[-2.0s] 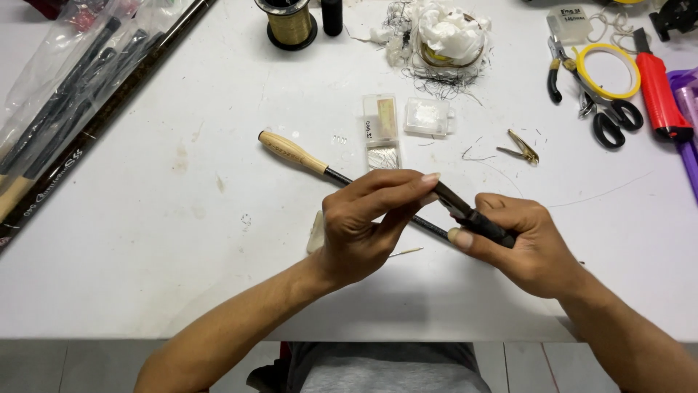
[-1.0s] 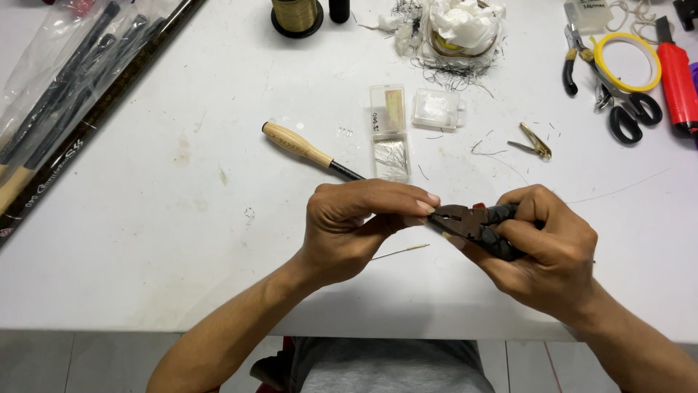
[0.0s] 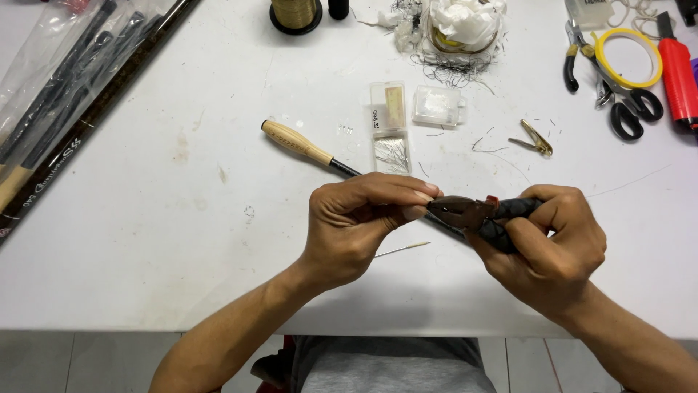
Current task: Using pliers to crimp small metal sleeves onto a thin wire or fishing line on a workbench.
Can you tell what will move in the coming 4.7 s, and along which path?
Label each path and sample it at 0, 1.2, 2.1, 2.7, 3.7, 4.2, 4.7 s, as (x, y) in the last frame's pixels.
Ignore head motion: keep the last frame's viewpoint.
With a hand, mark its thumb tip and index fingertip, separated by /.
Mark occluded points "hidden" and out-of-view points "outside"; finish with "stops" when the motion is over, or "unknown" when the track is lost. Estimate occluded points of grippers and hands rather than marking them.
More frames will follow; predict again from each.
black-handled combination pliers: (487, 216) (537, 179) (562, 131) (576, 103) (567, 109) stops
thin needle tool with brass tip: (385, 253) (385, 253) (385, 253) (414, 245) (406, 257) (406, 254) (407, 247)
left hand: (422, 212)/(424, 202) (329, 119)/(338, 123) (349, 115)/(353, 101) (407, 252)/(397, 250) (408, 252)/(404, 259) (407, 252)/(407, 257) (411, 248)/(411, 249)
right hand: (480, 197)/(517, 247) (501, 179)/(540, 199) (531, 141)/(563, 150) (558, 121)/(582, 115) (395, 160)/(389, 154) (393, 155)/(393, 159) (396, 143)/(397, 145)

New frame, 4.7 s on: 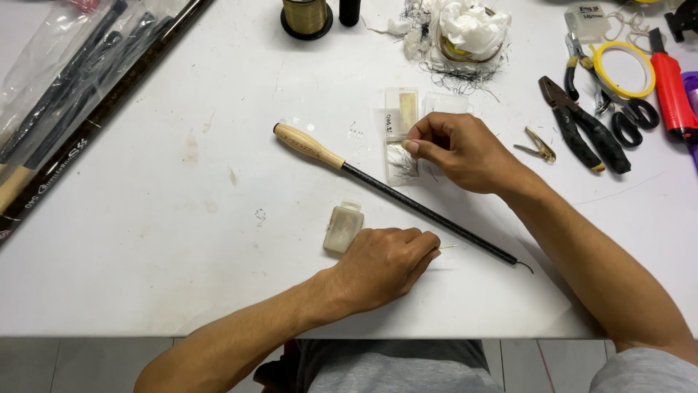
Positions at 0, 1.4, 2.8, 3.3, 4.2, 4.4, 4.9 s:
thin needle tool with brass tip: (442, 248) (436, 194) (454, 205) (428, 204) hidden hidden hidden
tiny metal sleeve: (405, 142) (447, 186) (455, 203) (460, 209) (468, 222) hidden hidden
left hand: (429, 250)/(429, 252) (423, 205)/(435, 195) (431, 217)/(455, 202) (438, 209)/(446, 189) (449, 233)/(470, 220) (439, 229)/(471, 222) (440, 224)/(467, 214)
right hand: (412, 147)/(412, 150) (455, 205)/(449, 181) (455, 212)/(462, 199) (474, 205)/(473, 195) (475, 223)/(457, 199) (464, 233)/(453, 210) (462, 226)/(452, 213)

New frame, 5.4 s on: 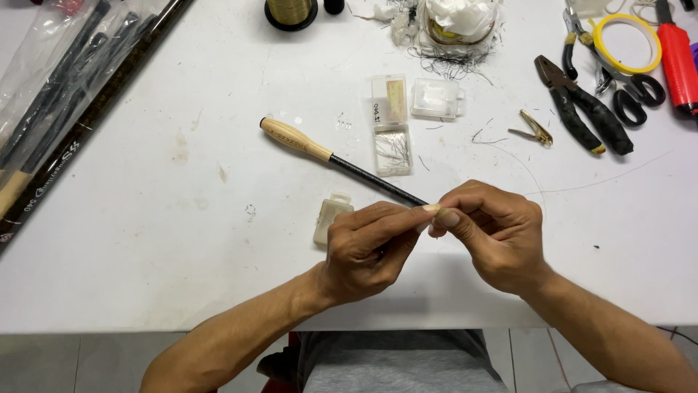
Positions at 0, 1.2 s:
left hand: (422, 220)/(438, 208) (396, 207)/(410, 194)
right hand: (442, 211)/(432, 212) (573, 94)/(595, 88)

